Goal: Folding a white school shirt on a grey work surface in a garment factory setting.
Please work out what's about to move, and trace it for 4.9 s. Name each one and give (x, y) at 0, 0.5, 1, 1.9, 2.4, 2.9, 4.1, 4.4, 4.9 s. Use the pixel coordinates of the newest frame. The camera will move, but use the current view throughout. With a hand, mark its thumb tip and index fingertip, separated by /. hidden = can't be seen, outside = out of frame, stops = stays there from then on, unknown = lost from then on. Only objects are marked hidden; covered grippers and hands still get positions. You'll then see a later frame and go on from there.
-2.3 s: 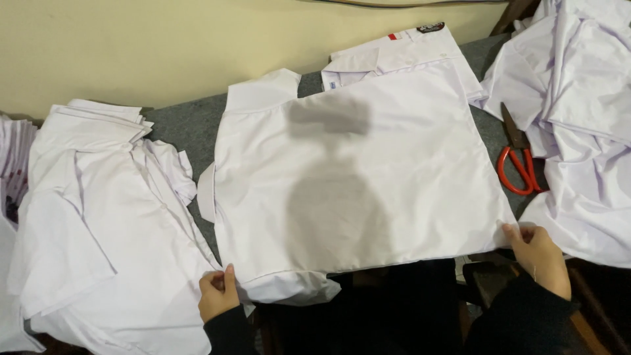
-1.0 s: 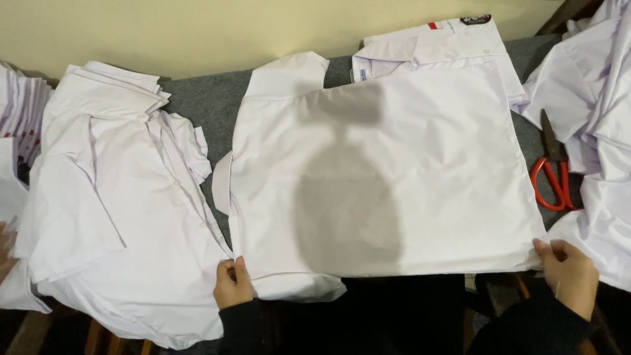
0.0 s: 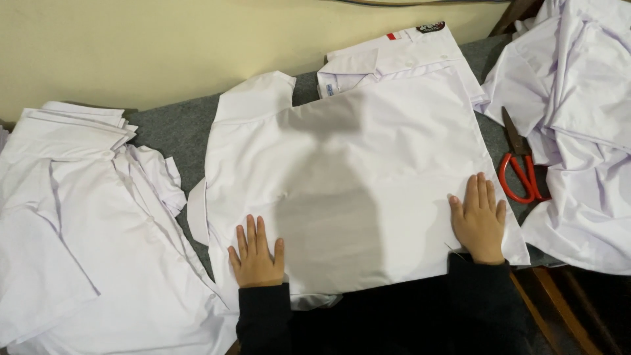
white short-sleeved school shirt: (353, 189) (355, 190) (356, 188) (351, 182) (338, 185) (342, 182) stops
left hand: (281, 240)/(260, 218) (254, 242)/(231, 227) (266, 229)/(246, 210) (223, 253)/(221, 264) (213, 258)/(216, 270) (216, 259)/(220, 272) (219, 244)/(208, 248) (216, 248)/(210, 251) (214, 234)/(207, 238)
right hand: (452, 196)/(472, 178) (453, 198)/(477, 176) (358, 199)/(355, 169) (247, 175)/(235, 157) (228, 180)/(214, 178) (219, 145)/(210, 139) (215, 184)/(215, 175) (213, 167)/(218, 159) (217, 182)/(218, 170)

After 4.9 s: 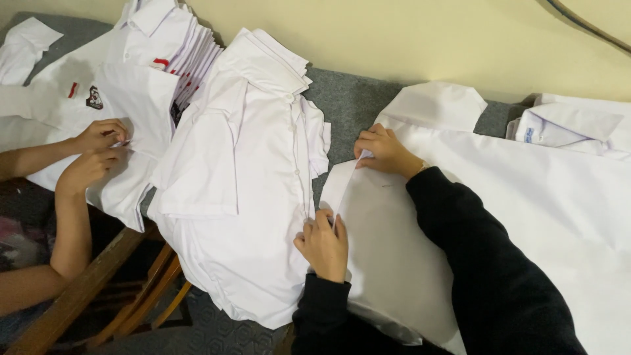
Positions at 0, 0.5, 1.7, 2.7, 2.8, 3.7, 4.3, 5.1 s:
white short-sleeved school shirt: (498, 243) (495, 240) (495, 239) (498, 240) (499, 240) (500, 248) (509, 251) (502, 255)
left hand: (336, 218)/(330, 219) (338, 223)/(325, 229) (363, 124)/(353, 135) (377, 114)/(374, 117) (381, 114)/(376, 114) (362, 175)/(367, 163) (326, 246)/(319, 239) (331, 242)/(325, 250)
right hand: (355, 169)/(361, 158) (360, 148)/(369, 139) (382, 155)/(375, 146) (381, 157)/(371, 148) (381, 157)/(370, 149) (384, 152)/(368, 141) (367, 151)/(366, 132) (356, 201)/(351, 187)

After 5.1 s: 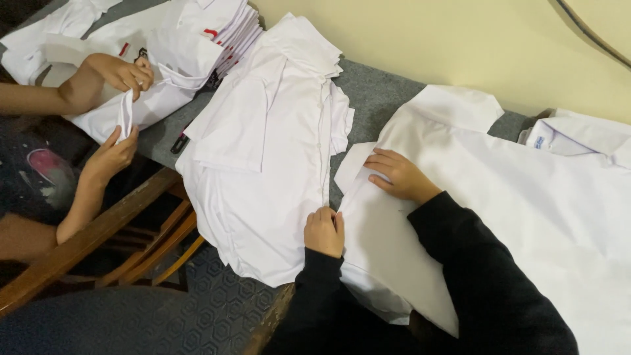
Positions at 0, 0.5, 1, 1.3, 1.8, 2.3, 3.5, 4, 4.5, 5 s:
left hand: (339, 213)/(333, 220) (339, 214)/(333, 220) (333, 233)/(321, 238) (341, 222)/(334, 221) (379, 191)/(378, 180) (383, 194)/(376, 173) (378, 145)/(369, 145) (373, 139)/(369, 136) (371, 140)/(373, 147) (385, 181)/(379, 165)
right hand: (369, 178)/(366, 166) (372, 168)/(372, 153) (371, 168)/(368, 158) (353, 215)/(351, 199) (384, 166)/(381, 155) (394, 145)/(392, 131) (399, 147)/(387, 145) (398, 145)/(385, 139) (400, 144)/(384, 138) (401, 143)/(389, 128)

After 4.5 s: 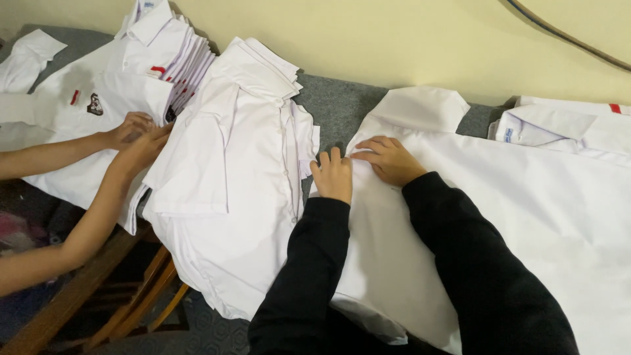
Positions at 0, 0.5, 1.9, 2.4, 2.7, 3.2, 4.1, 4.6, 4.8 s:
white short-sleeved school shirt: (481, 237) (480, 236) (483, 241) (483, 255) (481, 251) (498, 257) (499, 261) (493, 256) (495, 257)
left hand: (341, 159)/(344, 167) (362, 199)/(354, 184) (362, 241)/(345, 217) (376, 224)/(367, 193) (371, 217)/(362, 187) (376, 267)/(363, 238) (314, 261)/(316, 247) (313, 281)/(296, 272) (313, 282)/(295, 271)
right hand: (372, 159)/(354, 155) (373, 157)/(359, 142) (384, 126)/(386, 106) (468, 271)/(486, 241) (589, 305)/(630, 295) (455, 316)/(468, 286) outside outside outside

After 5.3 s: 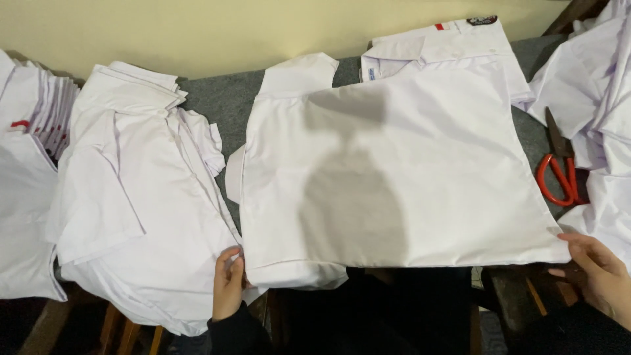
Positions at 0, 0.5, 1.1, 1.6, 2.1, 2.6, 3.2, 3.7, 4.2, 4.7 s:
white short-sleeved school shirt: (388, 172) (388, 172) (385, 159) (378, 150) stops
left hand: (241, 258)/(241, 249) (241, 264)/(247, 249) (232, 237)/(245, 234) (247, 200)/(247, 203) (256, 209)/(255, 192) (263, 198)/(272, 193) (272, 183)/(273, 178) (265, 165)/(263, 163) (266, 166)/(260, 173) (264, 162)/(257, 163)
right hand: (571, 243)/(560, 240) (569, 249)/(561, 240) (572, 210)/(576, 208) (536, 176)/(543, 186) (493, 184)/(507, 174) (453, 193)/(454, 171) (480, 172)/(485, 169) (477, 167)/(479, 165) (478, 163)/(477, 165) (480, 160)/(487, 166)

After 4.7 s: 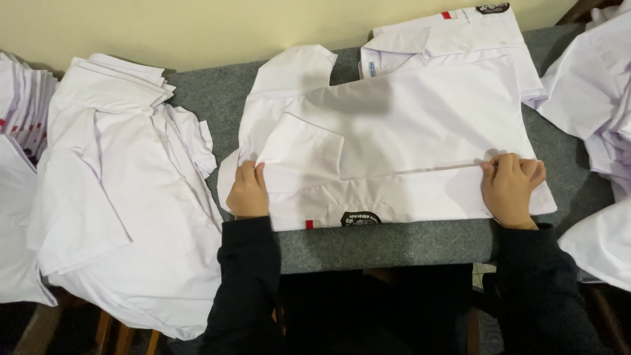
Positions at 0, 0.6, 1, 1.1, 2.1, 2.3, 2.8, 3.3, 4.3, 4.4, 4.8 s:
left hand: (260, 165)/(253, 166) (266, 174)/(250, 161) (359, 217)/(358, 197) (360, 217)/(355, 192) (312, 228)/(307, 200) (275, 231)/(262, 204) (248, 225)/(242, 225) (247, 221)/(243, 230) (245, 227)/(243, 231) (245, 226)/(242, 231) (239, 220)/(236, 228)
right hand: (488, 163)/(496, 170) (475, 163)/(495, 157) (354, 228)/(357, 192) (358, 228)/(360, 191) (493, 192)/(508, 167) stops

